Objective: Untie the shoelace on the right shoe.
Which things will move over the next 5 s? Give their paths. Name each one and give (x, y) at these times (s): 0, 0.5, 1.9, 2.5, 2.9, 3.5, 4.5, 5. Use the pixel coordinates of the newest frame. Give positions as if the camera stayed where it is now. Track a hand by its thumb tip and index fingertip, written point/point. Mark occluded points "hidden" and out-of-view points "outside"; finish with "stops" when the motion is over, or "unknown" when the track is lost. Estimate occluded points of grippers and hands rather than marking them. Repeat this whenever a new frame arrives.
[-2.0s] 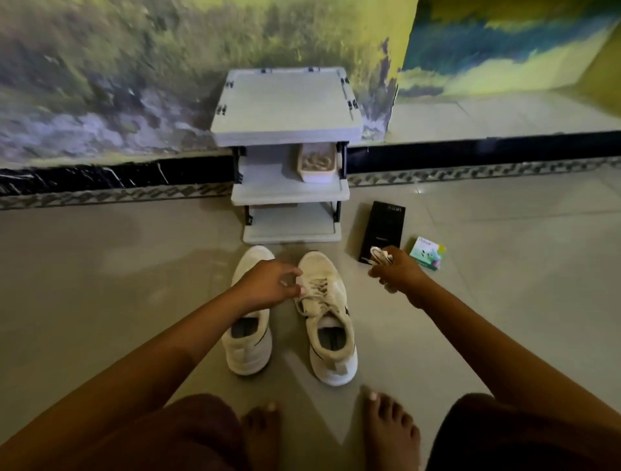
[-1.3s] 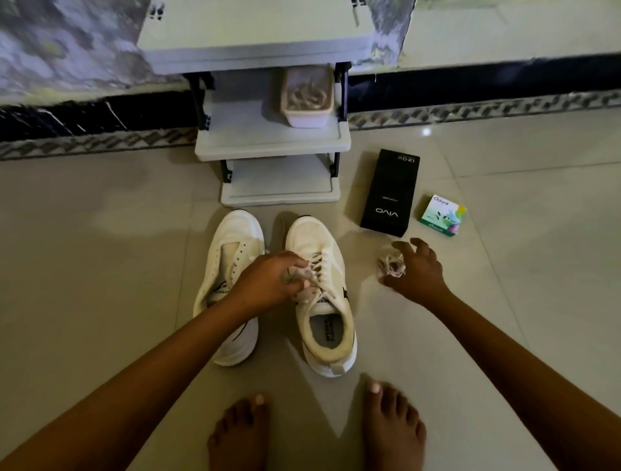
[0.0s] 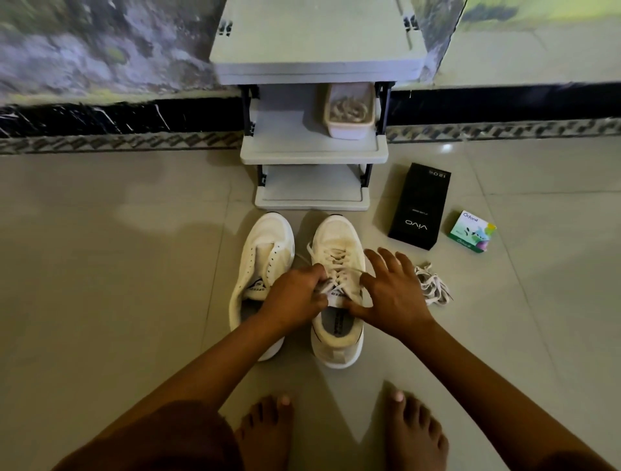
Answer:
white sneaker shoelace: (337, 269) (337, 269) (339, 267) (337, 267) (336, 271) (341, 276) (351, 276) (351, 282)
left hand: (327, 292)/(325, 274) (328, 296)/(320, 280) (342, 285)/(342, 284) (346, 295)/(345, 292) (336, 294)/(338, 285) (331, 307)/(334, 292) (354, 296)/(352, 293) (342, 291)/(341, 289)
right hand: (344, 310)/(368, 297) (343, 301)/(367, 296) (349, 303)/(355, 266) (349, 304)/(353, 266) (335, 297)/(353, 266) (341, 304)/(352, 265) (340, 299)/(349, 267) (337, 293)/(349, 272)

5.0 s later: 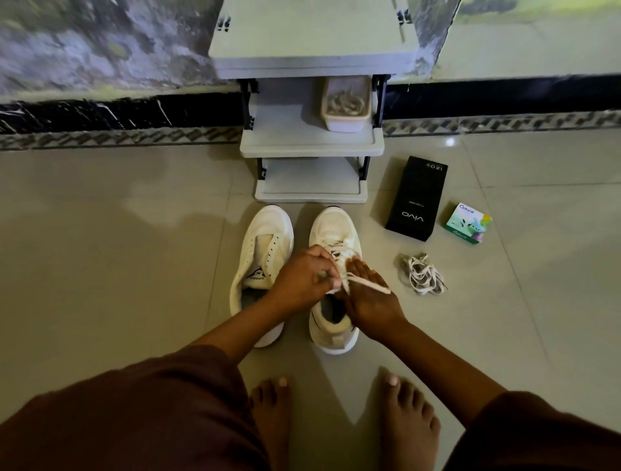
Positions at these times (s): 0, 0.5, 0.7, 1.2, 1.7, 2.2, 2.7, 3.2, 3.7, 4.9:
white sneaker shoelace: (348, 272) (347, 275) (347, 273) (347, 273) (347, 267) (347, 267) (347, 268) (350, 266) (329, 246) (329, 250)
left hand: (338, 279)/(337, 278) (322, 296)/(330, 280) (341, 280)/(342, 277) (325, 291)/(331, 277) (334, 279)/(336, 276) (339, 287)/(335, 282) (326, 295)/(336, 279) (336, 289)/(335, 288) (322, 247)/(316, 206) (325, 293)/(321, 273)
right hand: (333, 282)/(346, 262) (334, 281)/(347, 288) (331, 283)/(343, 263) (330, 286)/(346, 253) (334, 287)/(345, 263) (333, 287)/(346, 261) (334, 289)/(345, 256) (327, 285)/(342, 262) (332, 285)/(346, 254) (332, 296)/(340, 281)

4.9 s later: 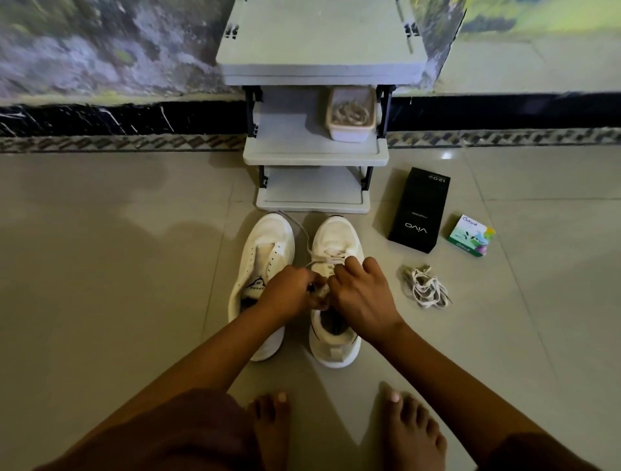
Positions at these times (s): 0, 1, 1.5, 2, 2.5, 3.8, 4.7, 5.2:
white sneaker shoelace: (332, 260) (333, 267) (333, 268) (333, 274) (331, 274) (334, 281) (335, 269) (332, 272)
right hand: (335, 309)/(343, 293) (327, 285)/(328, 291) (337, 291)/(339, 293) (339, 309)/(344, 300) (332, 302)/(334, 290) (333, 292)/(337, 287) (350, 314)/(353, 304) (339, 313)/(337, 281)

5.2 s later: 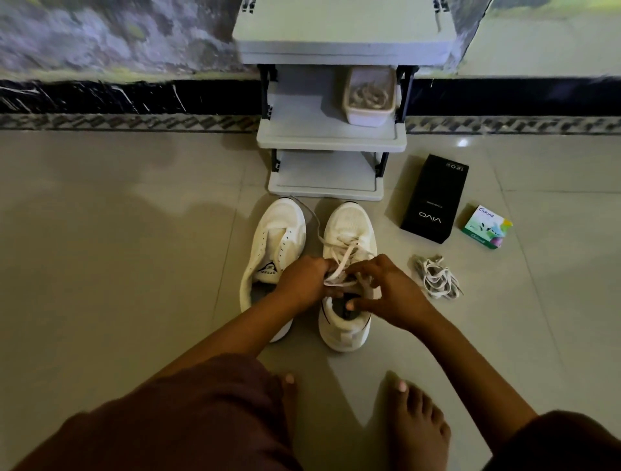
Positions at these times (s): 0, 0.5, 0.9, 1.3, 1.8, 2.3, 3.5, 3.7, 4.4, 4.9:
white sneaker shoelace: (343, 259) (342, 258) (349, 246) (350, 250) (350, 250) (354, 244) (360, 250) (358, 256) stops
left hand: (343, 290)/(340, 270) (344, 291)/(337, 273) (344, 291)/(336, 264) (336, 269)/(329, 273) (345, 274)/(351, 241) (359, 266)/(364, 258) (359, 270)/(362, 257) (347, 273)/(348, 269) (356, 269)/(354, 270) (353, 269)/(352, 270)
right hand: (348, 300)/(348, 268) (347, 280)/(349, 279) (368, 256)/(382, 220) (363, 274)/(359, 263) (341, 286)/(361, 250) (355, 280)/(362, 251) (352, 279)/(358, 252) (348, 281)/(360, 251) (349, 276)/(353, 258) (346, 278)/(354, 260)

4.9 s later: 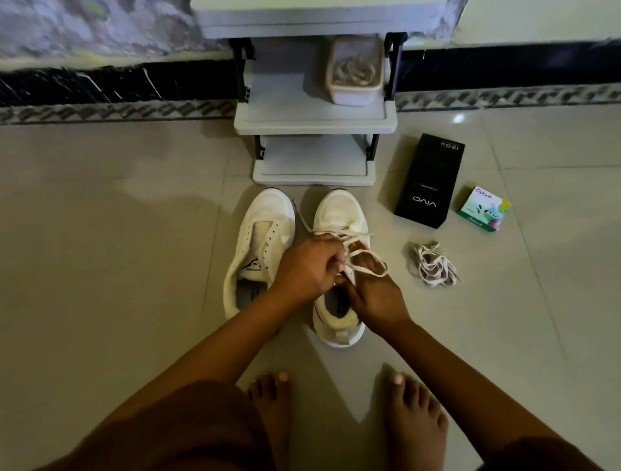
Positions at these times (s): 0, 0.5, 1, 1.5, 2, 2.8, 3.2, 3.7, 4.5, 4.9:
white sneaker shoelace: (353, 252) (353, 253) (352, 254) (355, 257) (358, 252) (349, 242) (341, 240) (328, 235) (332, 237) (331, 240)
left hand: (344, 262)/(342, 263) (342, 266)/(341, 262) (342, 265)/(347, 250) (343, 267)/(352, 242) (352, 266)/(358, 245) (336, 216)/(328, 181) (335, 276)/(331, 240) (336, 278)/(332, 256) (340, 280)/(335, 251) (334, 289)/(335, 259)
right hand: (336, 273)/(346, 251) (337, 272)/(345, 254) (336, 275)/(347, 246) (337, 274)/(345, 252) (337, 274)/(345, 252) (334, 272)/(343, 244) (343, 259)/(349, 232) (328, 264)/(339, 246) (333, 258)/(337, 250) (337, 268)/(334, 252)

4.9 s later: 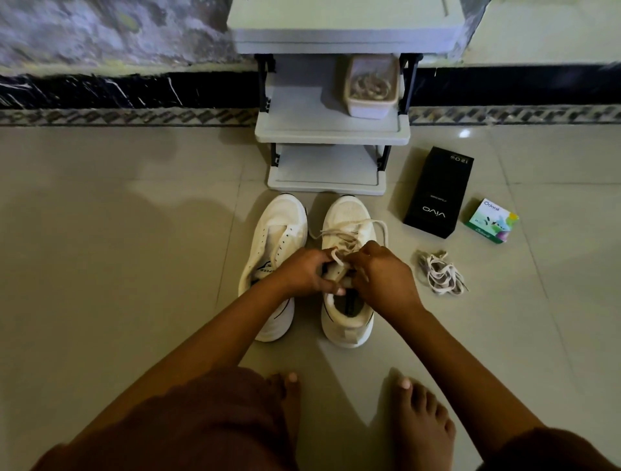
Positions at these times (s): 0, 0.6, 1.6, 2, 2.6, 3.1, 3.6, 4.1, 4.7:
white sneaker shoelace: (343, 245) (342, 247) (336, 248) (337, 246) (336, 245) (343, 242) (339, 248) (351, 235) (349, 241)
left hand: (345, 292)/(347, 264) (347, 291)/(347, 263) (347, 289)/(348, 256) (349, 290)/(353, 252) (348, 289)/(351, 255) (348, 288)/(351, 251) (348, 289)/(347, 260) (349, 286)/(347, 257) (337, 268)/(334, 242)
right hand: (348, 271)/(346, 256) (344, 277)/(345, 254) (349, 271)/(355, 270) (349, 277)/(345, 258) (346, 270)/(341, 256) (347, 255)/(348, 256) (352, 273)/(358, 271) (354, 255)/(372, 209) (369, 270)/(364, 249)

